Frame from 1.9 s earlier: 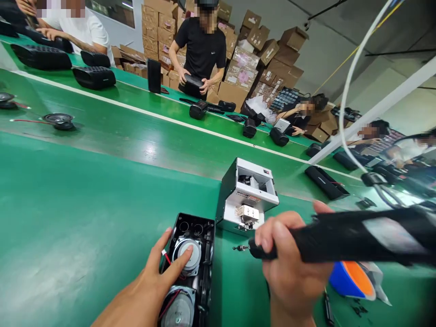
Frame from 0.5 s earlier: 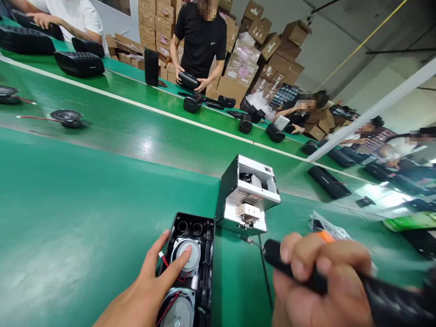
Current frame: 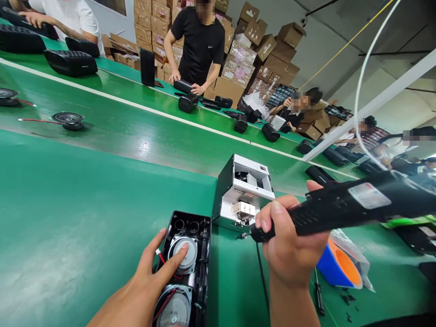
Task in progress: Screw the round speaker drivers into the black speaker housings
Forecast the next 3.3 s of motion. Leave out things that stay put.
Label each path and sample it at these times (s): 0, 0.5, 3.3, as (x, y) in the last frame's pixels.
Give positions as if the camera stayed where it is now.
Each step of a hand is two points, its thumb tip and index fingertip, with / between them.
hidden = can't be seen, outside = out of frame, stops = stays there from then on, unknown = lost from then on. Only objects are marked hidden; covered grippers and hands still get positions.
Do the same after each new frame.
black electric screwdriver: (337, 207) (282, 298) (303, 295)
right hand: (276, 203)/(316, 187) (254, 280)/(252, 308) (258, 273)/(270, 266)

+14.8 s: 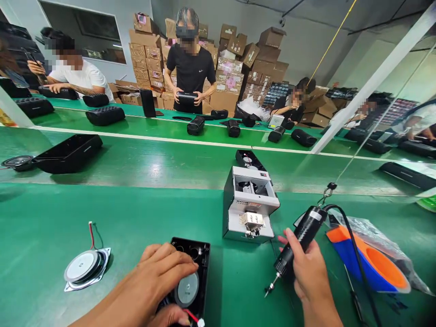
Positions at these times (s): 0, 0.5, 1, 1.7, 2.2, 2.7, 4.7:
black electric screwdriver: (298, 243) (326, 277) (380, 211) (361, 227) (304, 230) (293, 233) (367, 256)
black speaker housing: (187, 291) (187, 295) (191, 285) (209, 286) (212, 294) (215, 298) (205, 291)
round speaker driver: (185, 286) (184, 284) (189, 281) (205, 267) (204, 271) (205, 269) (204, 267)
left hand: (178, 304)/(199, 274) (170, 299)/(196, 273) (182, 289)/(197, 271) (198, 277)/(215, 263) (201, 273)/(211, 261) (208, 275)/(211, 258) (198, 272)/(208, 256)
right hand: (289, 225)/(292, 230) (280, 267)/(296, 233) (294, 201)/(334, 181) (292, 216)/(320, 193) (240, 217)/(264, 190) (231, 220)/(248, 194) (292, 222)/(343, 208)

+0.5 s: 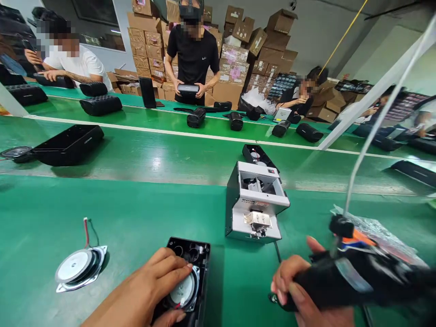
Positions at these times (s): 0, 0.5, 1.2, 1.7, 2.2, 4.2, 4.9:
black electric screwdriver: (334, 282) (407, 216) (383, 233) (317, 235) (303, 238) (393, 268) (347, 297)
black speaker housing: (185, 292) (190, 283) (208, 284) (210, 293) (214, 296) (204, 288) (218, 284)
round speaker driver: (182, 288) (187, 283) (204, 270) (202, 273) (203, 270) (203, 268) (209, 254)
left hand: (166, 304)/(195, 276) (180, 292)/(196, 273) (196, 281)/(215, 265) (200, 277)/(210, 263) (208, 279)/(210, 261) (197, 274)/(208, 257) (198, 266)/(213, 245)
right hand: (288, 274)/(305, 237) (312, 204)/(361, 182) (309, 223)/(344, 195) (247, 224)/(276, 191) (235, 224)/(256, 195) (311, 231)/(383, 218) (313, 290)/(305, 305)

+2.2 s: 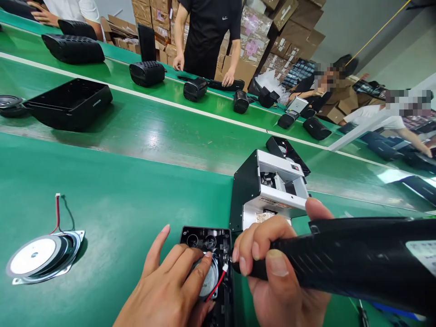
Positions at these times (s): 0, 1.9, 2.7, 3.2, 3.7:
black electric screwdriver: (344, 259) outside outside (360, 311) (355, 302)
black speaker housing: (206, 286) (196, 276) (210, 272) (213, 274) (214, 276)
round speaker driver: (206, 275) (205, 270) (210, 250) stops
left hand: (210, 284)/(214, 262) (195, 272)/(209, 255) (196, 262)/(214, 240) (198, 261)/(216, 242) (199, 260)/(217, 234)

